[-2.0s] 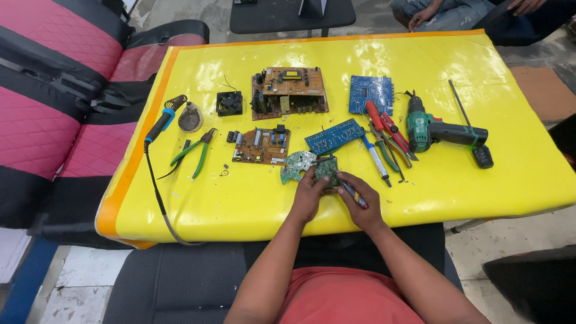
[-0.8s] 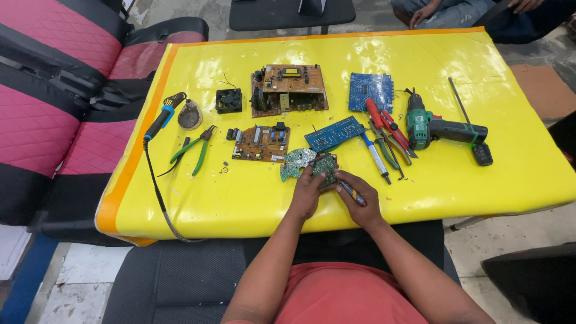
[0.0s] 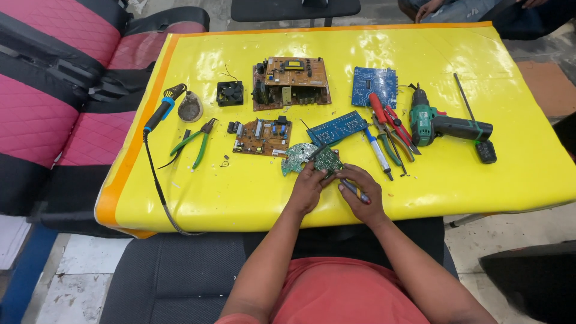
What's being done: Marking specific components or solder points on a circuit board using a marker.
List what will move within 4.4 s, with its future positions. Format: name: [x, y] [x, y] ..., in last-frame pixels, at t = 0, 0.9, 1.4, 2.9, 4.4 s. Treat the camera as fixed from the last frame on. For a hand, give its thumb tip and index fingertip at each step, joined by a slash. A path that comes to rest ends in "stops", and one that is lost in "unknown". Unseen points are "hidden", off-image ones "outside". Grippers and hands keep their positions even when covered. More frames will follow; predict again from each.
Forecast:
blue-gray marker pen: [355, 190] [361, 171] [359, 173] [359, 174] [364, 177]
left hand: [326, 171]/[324, 164] [320, 165]/[326, 152] stops
right hand: [339, 184]/[338, 176] [338, 168]/[340, 162] [336, 167]/[340, 165] [338, 166]/[341, 164] [344, 167]/[348, 165]

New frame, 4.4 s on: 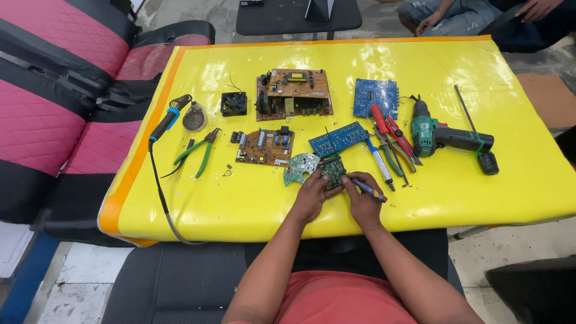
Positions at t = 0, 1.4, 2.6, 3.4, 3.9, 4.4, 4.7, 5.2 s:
blue-gray marker pen: [366, 188] [353, 192] stops
right hand: [346, 178]/[350, 176] [340, 184]/[338, 173] stops

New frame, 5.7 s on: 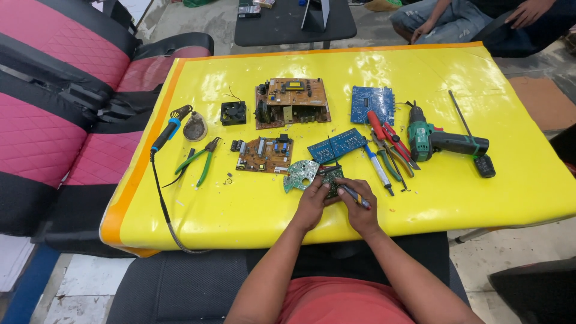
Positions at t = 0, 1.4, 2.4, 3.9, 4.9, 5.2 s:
right hand: [342, 187]/[339, 178] [340, 187]/[338, 177] [336, 192]/[333, 186] [338, 188]/[337, 182] [335, 191]/[335, 184] [332, 197]/[331, 195]

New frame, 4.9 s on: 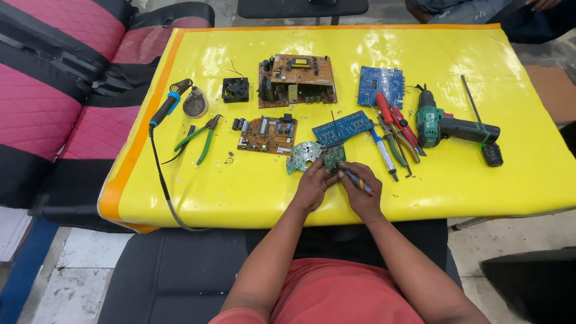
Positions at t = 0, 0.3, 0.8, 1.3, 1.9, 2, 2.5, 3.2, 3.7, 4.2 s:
blue-gray marker pen: [357, 181] [355, 188] [366, 180] [358, 189] [360, 180] [360, 180] [366, 177] [370, 177] [364, 184] [363, 185]
left hand: [328, 173]/[330, 152] [327, 173]/[329, 154] [326, 165]/[328, 157] [325, 165]/[326, 158] [327, 164]/[324, 151] [326, 162]/[324, 153] [330, 161]/[327, 165] stops

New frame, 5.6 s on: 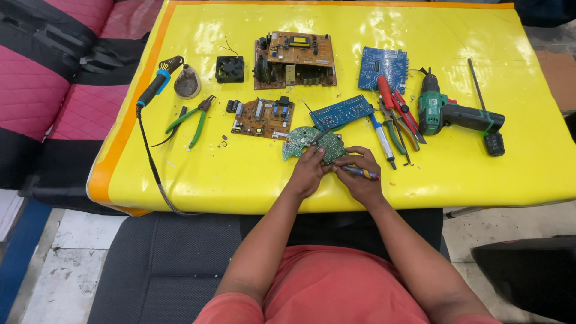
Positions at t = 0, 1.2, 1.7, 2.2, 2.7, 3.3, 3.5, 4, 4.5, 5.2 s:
blue-gray marker pen: [359, 172] [369, 164] [369, 163] [377, 162] [373, 164] [374, 162] [374, 165] [369, 164] [365, 173] [364, 169]
left hand: [325, 146]/[323, 149] [326, 148]/[327, 149] [324, 147]/[327, 147] [324, 148]/[326, 149] [328, 147]/[329, 149] [329, 155]/[330, 145] [328, 156]/[328, 147] [330, 154]/[330, 141] [333, 162]/[331, 137] [323, 152]/[327, 139]
right hand: [333, 167]/[338, 164] [342, 159]/[347, 157] [345, 157]/[350, 155] [353, 151]/[358, 151] [344, 156]/[351, 153] [347, 154]/[352, 152] [346, 155]/[352, 152] [343, 159]/[349, 146] [346, 159]/[349, 156] [342, 166]/[351, 143]

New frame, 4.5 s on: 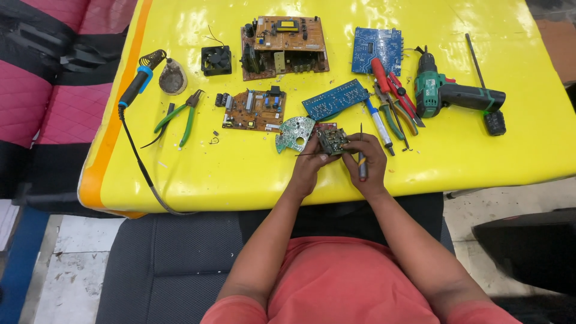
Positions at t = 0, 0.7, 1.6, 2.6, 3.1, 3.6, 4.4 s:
small dark green rectangular circuit board: [332, 141] [336, 141] [348, 120] stops
blue-gray marker pen: [363, 162] [361, 158] [361, 140] [363, 149] [364, 152] [375, 153] [356, 161]
rounded green circuit board with a hole: [294, 133] [295, 130] [299, 133] [320, 136] [322, 135] [317, 138] [315, 137]
left hand: [329, 153]/[325, 126] [319, 142]/[321, 129] [304, 150]/[289, 113] [319, 156]/[299, 117] [315, 148]/[302, 114] [306, 144]/[296, 126] [310, 144]/[300, 128]
right hand: [342, 148]/[345, 146] [338, 156]/[346, 132] [344, 132]/[352, 116] [340, 145]/[346, 132] [339, 150]/[347, 134] [357, 141]/[345, 134] [330, 158]/[332, 149]

